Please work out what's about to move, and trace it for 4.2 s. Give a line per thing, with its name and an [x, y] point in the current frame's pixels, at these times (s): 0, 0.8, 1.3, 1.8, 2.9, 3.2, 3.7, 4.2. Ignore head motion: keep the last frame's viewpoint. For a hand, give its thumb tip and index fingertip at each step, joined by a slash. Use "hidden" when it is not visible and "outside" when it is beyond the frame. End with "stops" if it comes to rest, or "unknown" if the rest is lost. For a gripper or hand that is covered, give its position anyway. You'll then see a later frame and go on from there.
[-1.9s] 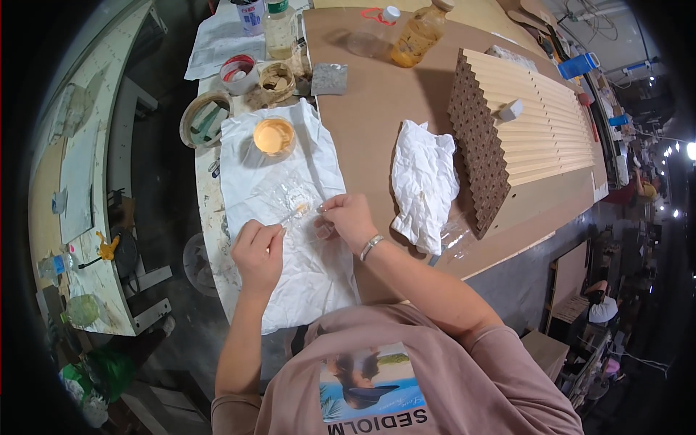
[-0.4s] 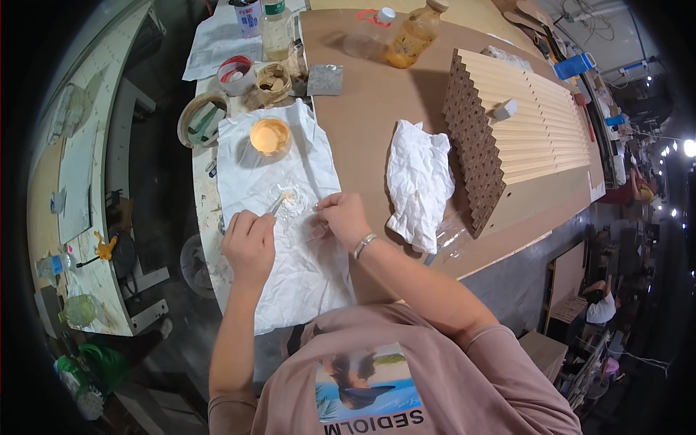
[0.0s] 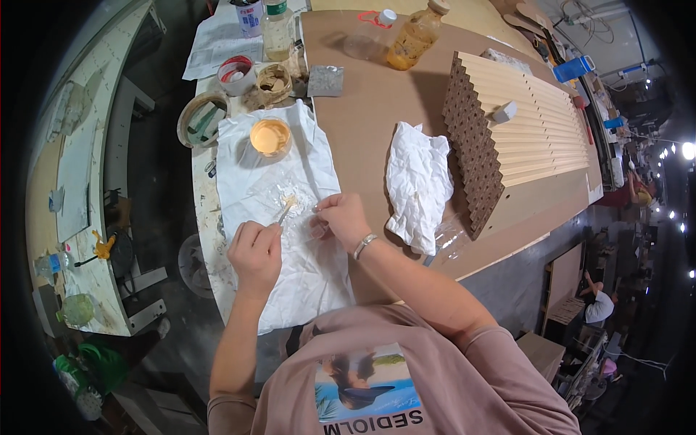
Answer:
small metal putty blade: [284, 212] [268, 208] [263, 205] [269, 204] [283, 204] [283, 206] [272, 205] [275, 209]
clear plastic film with putty: [289, 202] [279, 196] stops
left hand: [278, 231]/[277, 229] [264, 221]/[260, 221] [257, 217]/[253, 217] [260, 213]/[257, 215] [282, 221]/[281, 221] [281, 222]/[282, 222] [266, 220]/[264, 218] [261, 216]/[259, 217]
right hand: [323, 213]/[318, 213] [307, 175]/[308, 178] [307, 204]/[326, 181] [315, 187]/[319, 186] [312, 184]/[309, 192] stops

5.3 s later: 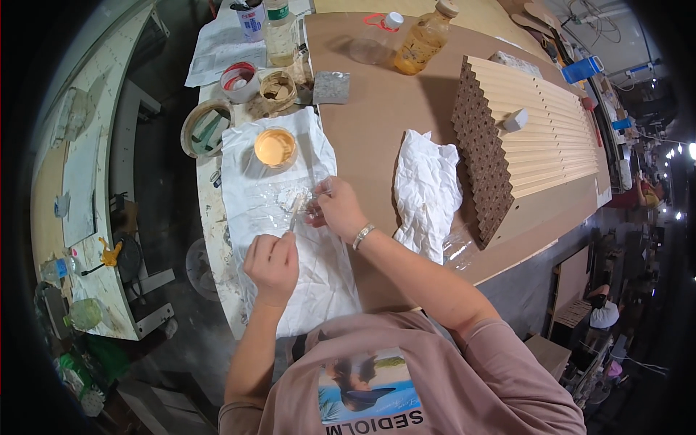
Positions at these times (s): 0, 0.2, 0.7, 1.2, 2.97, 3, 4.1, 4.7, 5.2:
small metal putty blade: [293, 219] [282, 213] [256, 150] [264, 156] [288, 197] [290, 199] [280, 197] [279, 199] [287, 205]
clear plastic film with putty: [286, 202] [286, 202] [286, 192] [286, 187] [288, 192] stops
left hand: [290, 238]/[291, 236] [275, 228]/[272, 228] [240, 152]/[238, 152] [251, 152]/[250, 156] [282, 215]/[281, 210] [283, 216]/[283, 211] [266, 203]/[265, 203] [276, 213]/[274, 211] [280, 221]/[281, 217]

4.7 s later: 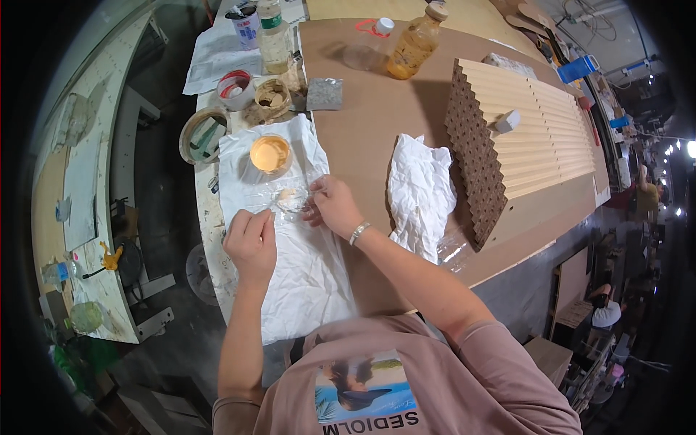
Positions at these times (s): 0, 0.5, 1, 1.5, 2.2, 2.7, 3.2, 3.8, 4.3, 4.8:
small metal putty blade: [275, 204] [282, 210] [279, 207] [276, 212] [273, 206] [280, 201] [279, 206] [292, 210] [275, 205] [289, 215]
left hand: [272, 217]/[270, 215] [276, 226]/[276, 222] [273, 221]/[272, 220] [261, 216]/[258, 217] [259, 208]/[258, 210] [264, 206]/[262, 207] [276, 220]/[274, 218] [287, 226]/[288, 225] [275, 223]/[275, 220] [286, 233]/[288, 232]

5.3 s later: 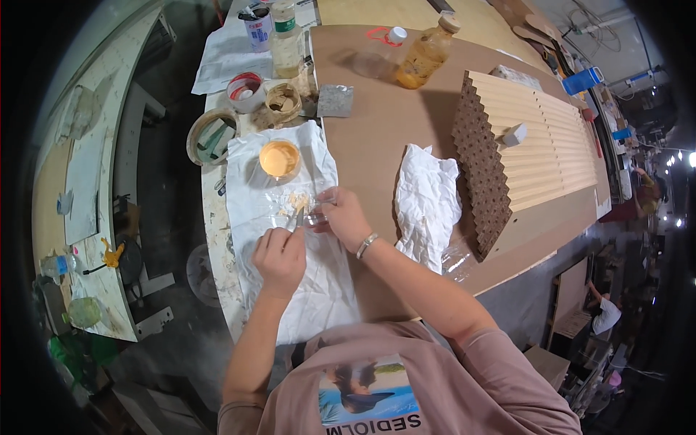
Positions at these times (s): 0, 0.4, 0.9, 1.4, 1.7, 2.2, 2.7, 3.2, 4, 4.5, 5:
small metal putty blade: [299, 217] [312, 232] [297, 223] [291, 207] [294, 206] [296, 222] [278, 213] [288, 208] [284, 209] [282, 209] [295, 220]
left hand: [301, 236]/[304, 235] [313, 253]/[316, 249] [295, 241]/[297, 240] [289, 223]/[291, 223] [294, 227]/[295, 224] [293, 236]/[292, 235] [271, 225]/[269, 225] [283, 224]/[286, 220] [273, 219]/[273, 217] [274, 225]/[274, 222] [291, 237]/[293, 234]

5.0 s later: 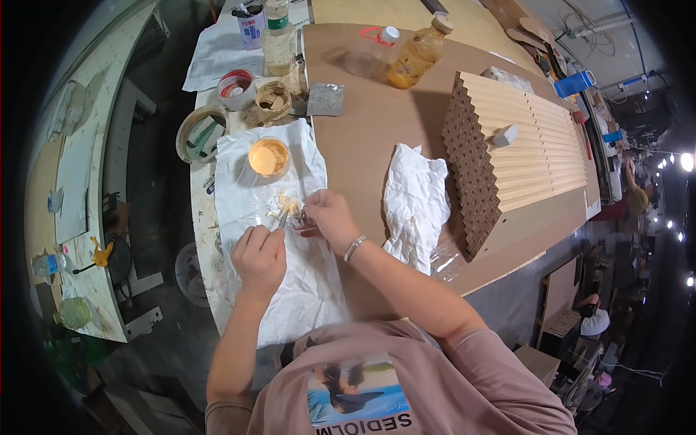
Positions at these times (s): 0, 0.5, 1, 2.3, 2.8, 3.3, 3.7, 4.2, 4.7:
small metal putty blade: [283, 219] [286, 218] [292, 227] [297, 231] [284, 225] [278, 214] [282, 207] [281, 205] [276, 201]
left hand: [279, 236]/[280, 233] [285, 236]/[287, 239] [289, 244]/[293, 242] [297, 249]/[299, 248] [280, 244]/[282, 242] [280, 232]/[281, 235] [281, 226]/[282, 226] [272, 219]/[275, 217] [269, 217]/[271, 214]
right hand: [308, 207]/[304, 205] [309, 207]/[303, 204] [311, 207]/[304, 205] [311, 209]/[305, 204] [312, 208]/[305, 205] [310, 209]/[304, 204] [310, 206]/[304, 203] [313, 206]/[305, 196] [316, 208]/[309, 188]

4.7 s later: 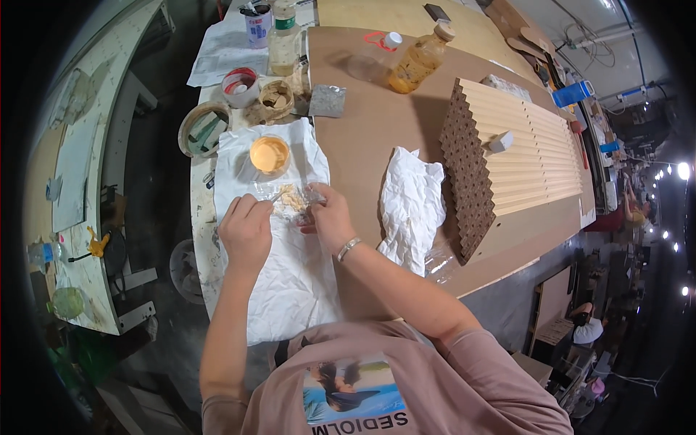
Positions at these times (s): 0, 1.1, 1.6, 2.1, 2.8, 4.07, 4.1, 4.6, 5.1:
small metal putty blade: [276, 198] [292, 216] [278, 215] [273, 216] [281, 217] [288, 220] [288, 218] [278, 227] [283, 227]
left hand: [268, 213]/[271, 211] [290, 234]/[292, 235] [266, 221]/[265, 221] [263, 221]/[262, 220] [278, 233]/[279, 231] [281, 240]/[281, 238] [280, 236]/[279, 234] [273, 238]/[272, 239] [277, 241]/[277, 241]
right hand: [314, 207]/[308, 187] [312, 205]/[308, 194] [314, 205]/[307, 197] stops

